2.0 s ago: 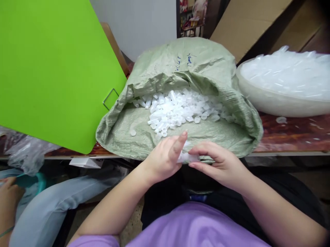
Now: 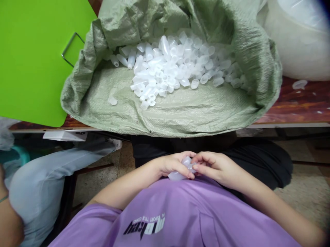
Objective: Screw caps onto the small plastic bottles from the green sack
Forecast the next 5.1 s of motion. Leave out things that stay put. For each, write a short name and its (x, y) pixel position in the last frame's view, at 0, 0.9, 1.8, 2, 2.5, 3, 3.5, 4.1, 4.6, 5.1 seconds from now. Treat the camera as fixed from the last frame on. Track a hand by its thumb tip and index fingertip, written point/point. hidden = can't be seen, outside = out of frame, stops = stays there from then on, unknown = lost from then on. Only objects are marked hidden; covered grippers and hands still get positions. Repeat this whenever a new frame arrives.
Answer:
bunch of small translucent plastic bottles: (181, 171) (173, 162) (178, 154) (177, 153) (180, 159) (181, 142) (176, 154) (176, 149) (179, 155) (176, 160)
small clear plastic cap: (193, 167) (197, 165) (195, 157) (196, 155) (195, 162) hidden hidden hidden hidden hidden
small clear plastic cap: hidden hidden hidden hidden hidden hidden hidden (205, 95) (205, 147) (194, 156)
left hand: (195, 182)/(198, 163) (181, 174)/(177, 161) (185, 164)/(181, 156) (186, 164)/(181, 156) (186, 171)/(185, 162) (183, 146)/(186, 145) (186, 146)/(185, 147) (178, 144)/(182, 143) (186, 143)/(192, 151) (186, 150)/(188, 160)
right hand: (194, 169)/(191, 169) (193, 171)/(190, 166) (196, 155)/(193, 157) (196, 155)/(192, 154) (191, 160)/(199, 164) (193, 145)/(195, 147) (191, 86)/(197, 78) (203, 103)/(200, 95) (203, 154)/(198, 144) (202, 161)/(193, 156)

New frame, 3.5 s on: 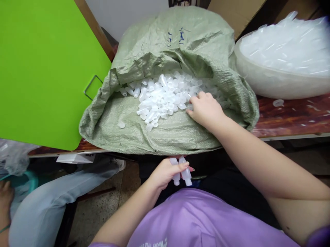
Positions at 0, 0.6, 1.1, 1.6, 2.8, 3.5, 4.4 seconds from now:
bunch of small translucent plastic bottles: (180, 172) (180, 167) (184, 172) (181, 178) (181, 169) hidden (191, 164)
small clear plastic cap: hidden (200, 116) (205, 163) (197, 172) (201, 169) hidden hidden
left hand: (189, 163)/(189, 164) (182, 161)/(186, 160) (189, 160)/(196, 168) (190, 167)/(193, 177) (193, 163)/(191, 168) unknown
right hand: (188, 109)/(192, 103) (200, 123)/(196, 116) (204, 169)/(199, 160) (206, 177)/(196, 172) (199, 174)/(197, 166) (207, 162)/(204, 164) (211, 166)/(201, 155)

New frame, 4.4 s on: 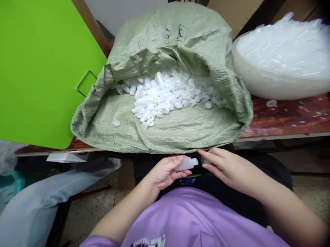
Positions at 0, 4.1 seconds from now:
left hand: (183, 158)/(188, 159) (198, 170)/(196, 152)
right hand: (205, 166)/(196, 154) (213, 156)/(212, 159)

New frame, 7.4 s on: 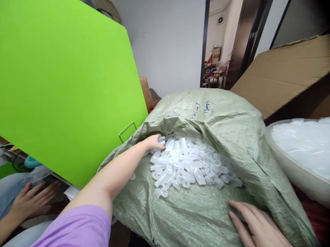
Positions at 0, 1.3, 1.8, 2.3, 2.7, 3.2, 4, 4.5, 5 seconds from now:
bunch of small translucent plastic bottles: (161, 141) (162, 134) outside outside outside outside outside outside outside
small clear plastic cap: hidden (245, 208) outside outside outside outside outside hidden hidden
left hand: (164, 148)/(162, 135) (162, 144)/(163, 134) outside outside outside outside outside outside outside

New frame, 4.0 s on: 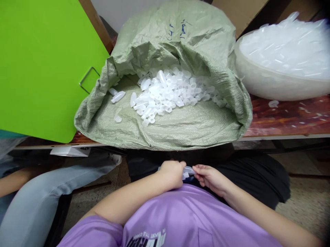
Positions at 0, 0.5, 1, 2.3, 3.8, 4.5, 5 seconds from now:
bunch of small translucent plastic bottles: (185, 173) (177, 163) (168, 169) (173, 164) (177, 163) (177, 163) (177, 168)
small translucent plastic bottle: hidden hidden hidden hidden (185, 164) (186, 162) (199, 160)
small clear plastic cap: hidden hidden (177, 102) (189, 160) (190, 167) (193, 165) (210, 163)
left hand: (180, 180)/(184, 172) (178, 173)/(180, 161) (171, 165)/(176, 156) (173, 153)/(175, 152) (177, 153)/(176, 149) (179, 153)/(176, 150) (186, 162)/(184, 156)
right hand: (191, 167)/(196, 173) (198, 158)/(199, 158) (176, 107)/(177, 100) (190, 166)/(187, 156) (189, 159)/(186, 168) (185, 167)/(186, 161) (205, 162)/(204, 160)

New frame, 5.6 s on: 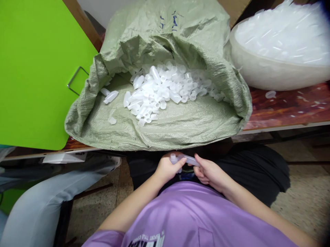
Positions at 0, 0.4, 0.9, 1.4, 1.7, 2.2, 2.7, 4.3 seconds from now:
bunch of small translucent plastic bottles: (175, 161) (174, 163) (176, 166) (176, 162) (173, 164) (172, 168) (176, 165) (178, 161)
small translucent plastic bottle: (190, 161) (187, 157) (190, 162) (185, 152) hidden hidden hidden hidden
left hand: (187, 161)/(186, 160) (182, 155)/(181, 157) (183, 156)/(183, 157) (180, 149)/(177, 150) (175, 151)/(175, 151) (172, 154)/(173, 154) (178, 153)/(177, 154) (184, 149)/(181, 149)
right hand: (195, 154)/(190, 166) (196, 160)/(193, 160) (190, 165)/(193, 168) (188, 155)/(188, 157) (182, 158)/(181, 160) (162, 126)/(156, 118) (194, 172)/(185, 169) (193, 149)/(191, 152)

